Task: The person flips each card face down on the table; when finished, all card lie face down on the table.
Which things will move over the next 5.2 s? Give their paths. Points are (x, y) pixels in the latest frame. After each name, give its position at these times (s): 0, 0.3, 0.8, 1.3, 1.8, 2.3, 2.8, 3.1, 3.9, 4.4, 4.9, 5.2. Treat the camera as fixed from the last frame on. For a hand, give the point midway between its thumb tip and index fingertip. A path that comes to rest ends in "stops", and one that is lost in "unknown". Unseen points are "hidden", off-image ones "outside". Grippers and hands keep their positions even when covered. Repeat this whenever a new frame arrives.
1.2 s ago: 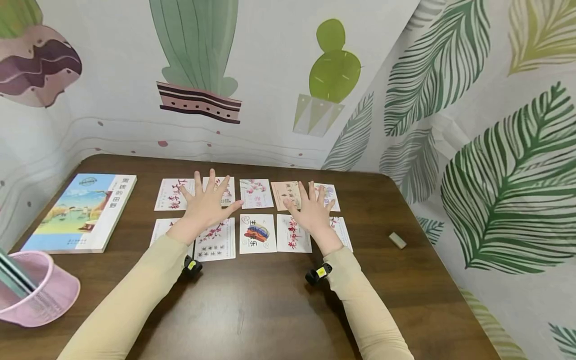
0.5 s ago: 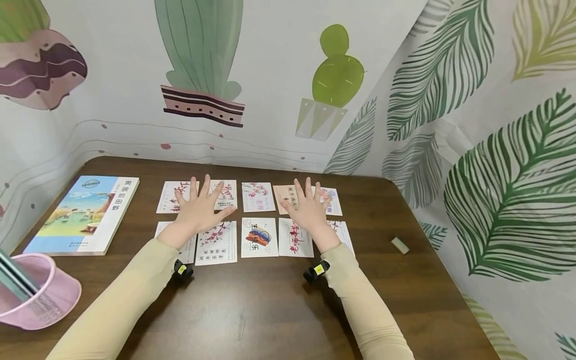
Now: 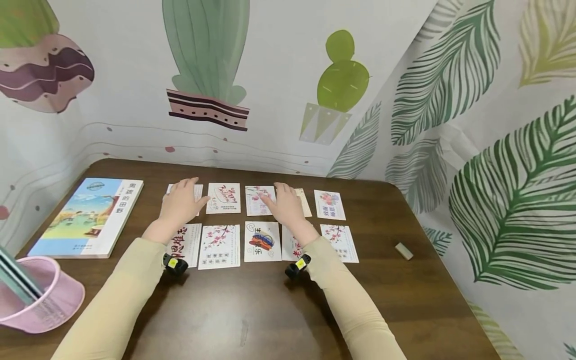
white card with large red calligraphy: (183, 197) (183, 197) (183, 197) (182, 200) (181, 199) (179, 192) (178, 179) (178, 182) (182, 196) stops
left hand: (202, 187) (184, 195) (177, 200) (173, 199) (162, 194) (165, 190) (170, 185) (180, 187) (170, 197) (172, 203) stops
right hand: (269, 189) (243, 188) (203, 205) (195, 211) (196, 211) (190, 203) (173, 185) (177, 184) (196, 197) (198, 198) (210, 198) (223, 197)

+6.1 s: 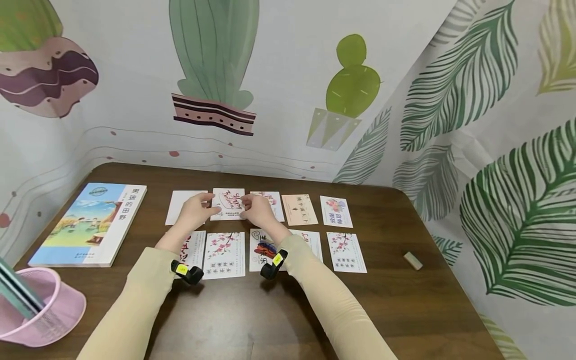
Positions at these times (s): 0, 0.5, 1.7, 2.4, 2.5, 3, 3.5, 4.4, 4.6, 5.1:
left hand: (216, 202) (222, 203) (221, 190) (220, 187) (218, 186) (216, 197) (215, 193) (230, 195) (218, 194) (216, 203)
right hand: (240, 206) (239, 209) (240, 211) (239, 211) (239, 210) (238, 210) (230, 194) (242, 191) (245, 195) (241, 202)

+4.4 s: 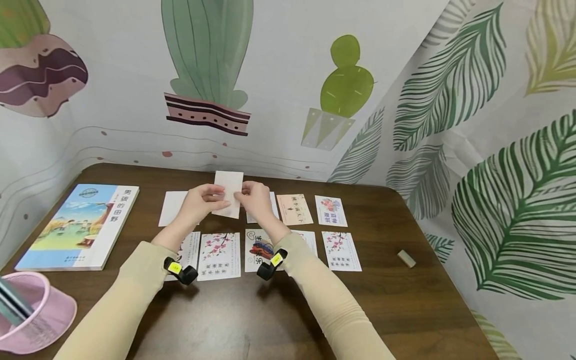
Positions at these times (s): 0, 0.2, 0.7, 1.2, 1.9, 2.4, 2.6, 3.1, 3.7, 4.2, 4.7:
white card with red and black writing: (228, 194) (229, 198) (223, 205) (222, 206) stops
left hand: (225, 195) (212, 194) (211, 203) (209, 206) (211, 203) (239, 197) (251, 197) (257, 197) (256, 193) (251, 191) (252, 202)
right hand: (237, 191) (240, 195) (236, 203) (235, 206) (238, 204) (268, 202) (271, 207) (272, 213) stops

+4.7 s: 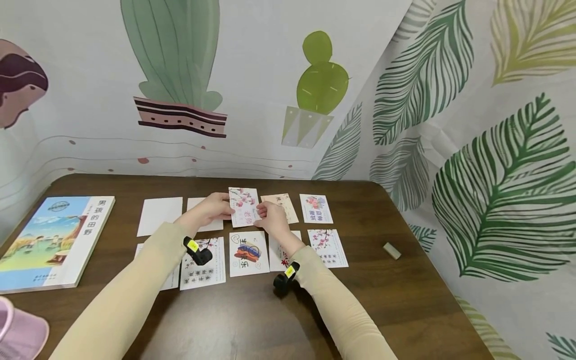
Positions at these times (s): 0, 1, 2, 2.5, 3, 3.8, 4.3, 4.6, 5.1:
left hand: (235, 204) (243, 199) (233, 202) (231, 208) (229, 210) (238, 206) (262, 209) (271, 210) (277, 213)
right hand: (255, 215) (240, 194) (261, 200) (258, 201) (257, 209) (263, 206) (287, 207) (292, 210) (292, 212)

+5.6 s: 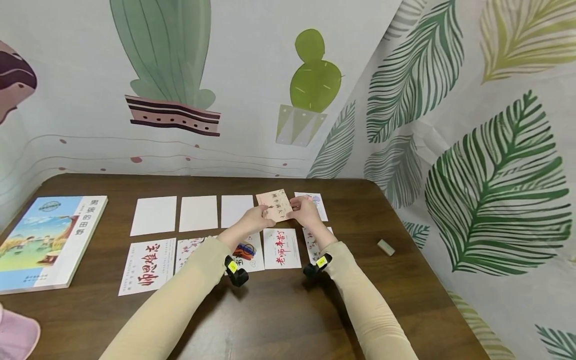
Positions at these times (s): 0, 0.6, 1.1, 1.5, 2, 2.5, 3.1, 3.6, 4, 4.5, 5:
left hand: (272, 214) (272, 216) (271, 210) (279, 197) (279, 195) (271, 195) (263, 201) (261, 203) (263, 205) stops
right hand: (289, 208) (287, 202) (285, 203) (280, 200) (274, 201) (279, 198) (289, 200) (287, 202) (287, 205) stops

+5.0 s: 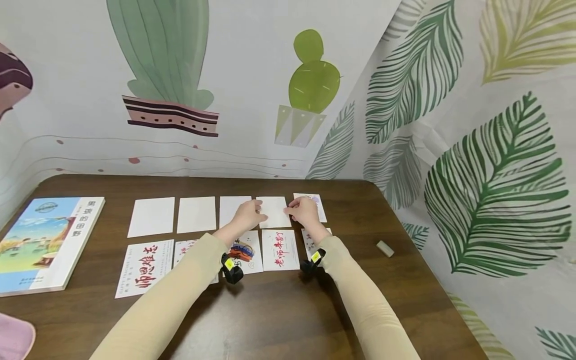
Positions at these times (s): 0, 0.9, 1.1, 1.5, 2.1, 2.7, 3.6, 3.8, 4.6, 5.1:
card with balloons and purple writing: (312, 207) (310, 207) (310, 207) (310, 208) (311, 207) (311, 206) (312, 201) (312, 198) (306, 193) (310, 200)
left hand: (265, 209) (302, 213) (305, 215) (309, 217) (308, 219) (308, 218) (304, 208) (309, 201) (312, 194) (300, 200)
right hand: (289, 209) (324, 209) (323, 210) (322, 210) (324, 207) (321, 203) (320, 199) (320, 196) (305, 200) (324, 198)

